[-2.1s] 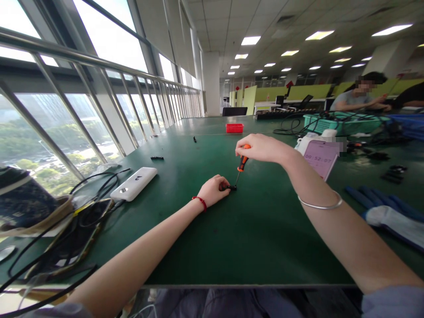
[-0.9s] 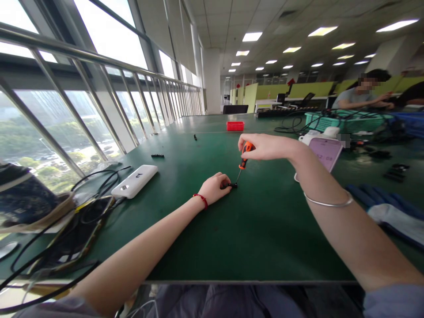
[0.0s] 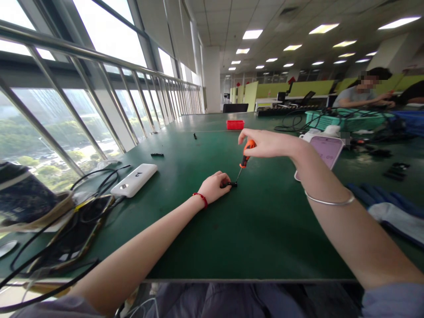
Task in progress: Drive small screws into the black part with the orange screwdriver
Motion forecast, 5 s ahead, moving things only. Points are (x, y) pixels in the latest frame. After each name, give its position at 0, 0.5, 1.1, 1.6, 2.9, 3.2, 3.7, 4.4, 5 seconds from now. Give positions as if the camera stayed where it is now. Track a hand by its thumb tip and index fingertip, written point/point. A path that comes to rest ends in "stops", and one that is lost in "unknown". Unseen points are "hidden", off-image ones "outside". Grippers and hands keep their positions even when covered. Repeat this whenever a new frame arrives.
orange and black screwdriver: (244, 161) (243, 161) (245, 161) (243, 160) (235, 160) (235, 160) (233, 160) (232, 161) (230, 161)
right hand: (240, 153)/(242, 150) (236, 149)/(243, 154) (238, 148)/(245, 153) (238, 150)/(242, 151) (230, 149)/(234, 151) (230, 149)/(232, 151) (225, 149)/(232, 152) (225, 150)/(230, 151) (221, 152)/(231, 156)

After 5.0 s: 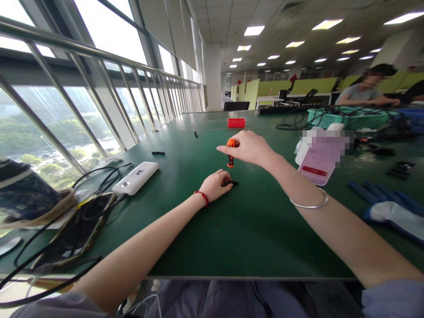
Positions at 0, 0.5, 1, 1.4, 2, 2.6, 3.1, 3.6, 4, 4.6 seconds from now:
orange and black screwdriver: (231, 159) (235, 158) (232, 150) (235, 150) (241, 149) (240, 165) (241, 167) (243, 164) (253, 166) (254, 164)
small black plastic part: (231, 182) (230, 181) (231, 179) (231, 180) (230, 176) (227, 164) (228, 168) (228, 168) (226, 172) (226, 172)
left hand: (231, 186)/(230, 184) (231, 185)/(229, 184) (231, 182)/(231, 179) (230, 183)/(233, 181) (232, 180)/(232, 178) (230, 168)/(228, 166) (231, 171)/(231, 169) (232, 172)/(229, 171) (229, 175)/(227, 175) (229, 176)/(226, 177)
right hand: (222, 150)/(232, 154) (230, 148)/(234, 147) (229, 139)/(230, 139) (231, 142)/(230, 142) (241, 138)/(240, 145) (233, 168)/(234, 166) (234, 172)/(233, 168) (242, 170)/(238, 167) (251, 163)/(251, 165) (256, 160)/(256, 165)

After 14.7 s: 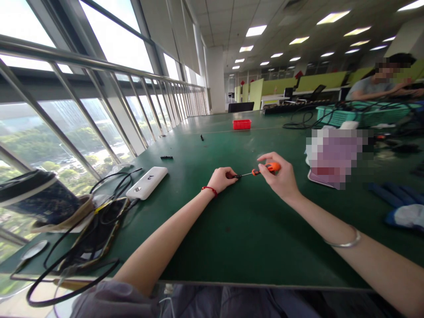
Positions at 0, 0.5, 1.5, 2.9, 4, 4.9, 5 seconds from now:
right hand: (259, 166)/(259, 162) (259, 168)/(259, 157) (259, 167)/(259, 167) (256, 167)/(259, 159) (256, 168)/(260, 152) (258, 167)/(258, 169) (261, 167)/(259, 175)

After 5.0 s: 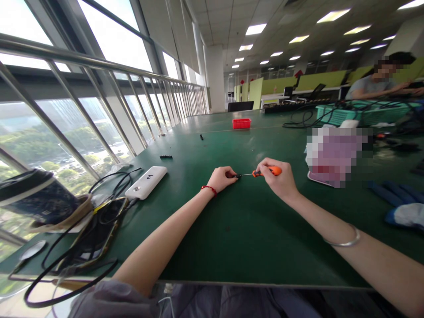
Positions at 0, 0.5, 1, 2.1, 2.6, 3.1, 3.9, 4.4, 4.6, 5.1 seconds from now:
right hand: (260, 166)/(259, 174) (261, 168)/(258, 176) (260, 169)/(257, 177) (257, 169)/(258, 159) (253, 171)/(253, 164) (253, 171)/(253, 165) (255, 168)/(255, 166) (255, 170)/(256, 158) (254, 168)/(253, 167) (253, 171)/(254, 162)

